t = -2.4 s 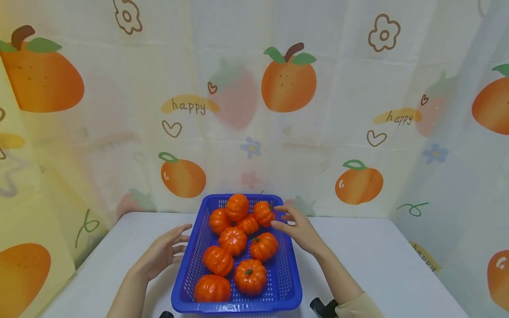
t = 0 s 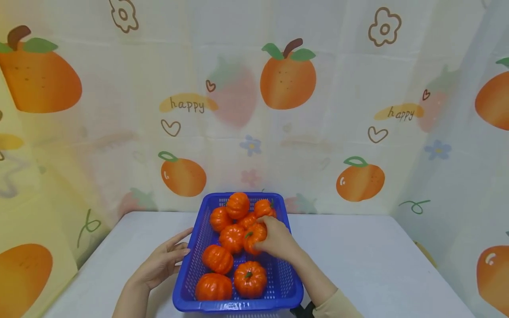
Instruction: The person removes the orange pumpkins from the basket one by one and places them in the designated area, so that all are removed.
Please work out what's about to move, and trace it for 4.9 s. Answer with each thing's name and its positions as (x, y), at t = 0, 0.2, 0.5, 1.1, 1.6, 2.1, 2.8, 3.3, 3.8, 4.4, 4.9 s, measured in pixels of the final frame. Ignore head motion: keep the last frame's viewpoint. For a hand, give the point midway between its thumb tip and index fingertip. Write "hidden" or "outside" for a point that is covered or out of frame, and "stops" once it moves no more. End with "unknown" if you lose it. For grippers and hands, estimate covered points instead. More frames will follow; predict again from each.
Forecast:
small orange pumpkin: (255, 238) (260, 229) (265, 222) (282, 207) (303, 202) (312, 209) (310, 220) stops
right hand: (251, 232) (255, 224) (261, 217) (280, 202) (304, 197) (314, 205) (312, 216) (311, 220) (315, 215) (308, 201) (285, 202)

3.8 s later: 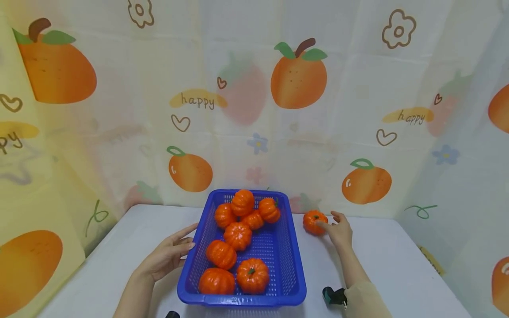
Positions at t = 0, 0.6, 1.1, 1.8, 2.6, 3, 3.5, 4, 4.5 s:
small orange pumpkin: (253, 276) (253, 276) (253, 276) (253, 276) (253, 276) (251, 276) (251, 278) (249, 270) (248, 263)
right hand: (319, 216) (313, 202) (291, 201) (253, 230) (243, 265) (246, 272) (246, 274) (244, 268) (243, 260)

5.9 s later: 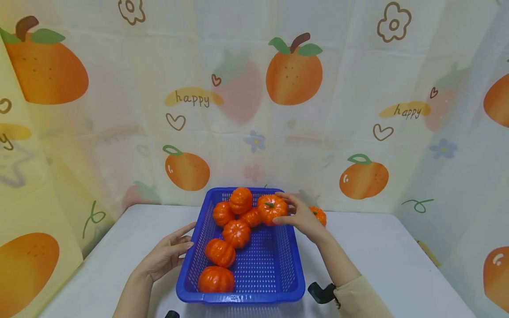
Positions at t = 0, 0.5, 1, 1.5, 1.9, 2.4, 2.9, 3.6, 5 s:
small orange pumpkin: (272, 209) (291, 205) (315, 204) (334, 206) (343, 209) (349, 216) (347, 220) stops
right hand: (269, 206) (288, 201) (313, 200) (332, 201) (342, 205) (348, 212) (346, 217) (345, 218) (346, 202)

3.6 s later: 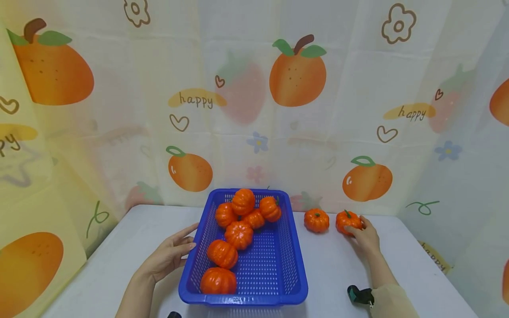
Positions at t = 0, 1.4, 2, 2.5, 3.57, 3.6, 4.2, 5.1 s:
small orange pumpkin: (218, 282) (218, 282) (218, 282) (218, 282) (218, 282) (218, 282) (218, 281) (230, 279)
right hand: (349, 220) (350, 204) (313, 195) (274, 211) (211, 266) (210, 267) (210, 280) (223, 280)

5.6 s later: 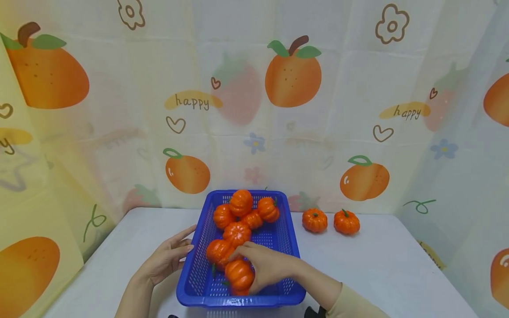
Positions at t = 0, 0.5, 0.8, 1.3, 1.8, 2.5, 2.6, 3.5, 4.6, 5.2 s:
small orange pumpkin: (239, 276) (255, 257) (265, 243) (279, 221) (303, 205) (346, 200) (352, 201) (382, 218) (378, 224) (378, 225)
right hand: (233, 278) (248, 255) (257, 239) (274, 218) (298, 202) (340, 196) (346, 197) (381, 214) (383, 226) (386, 227)

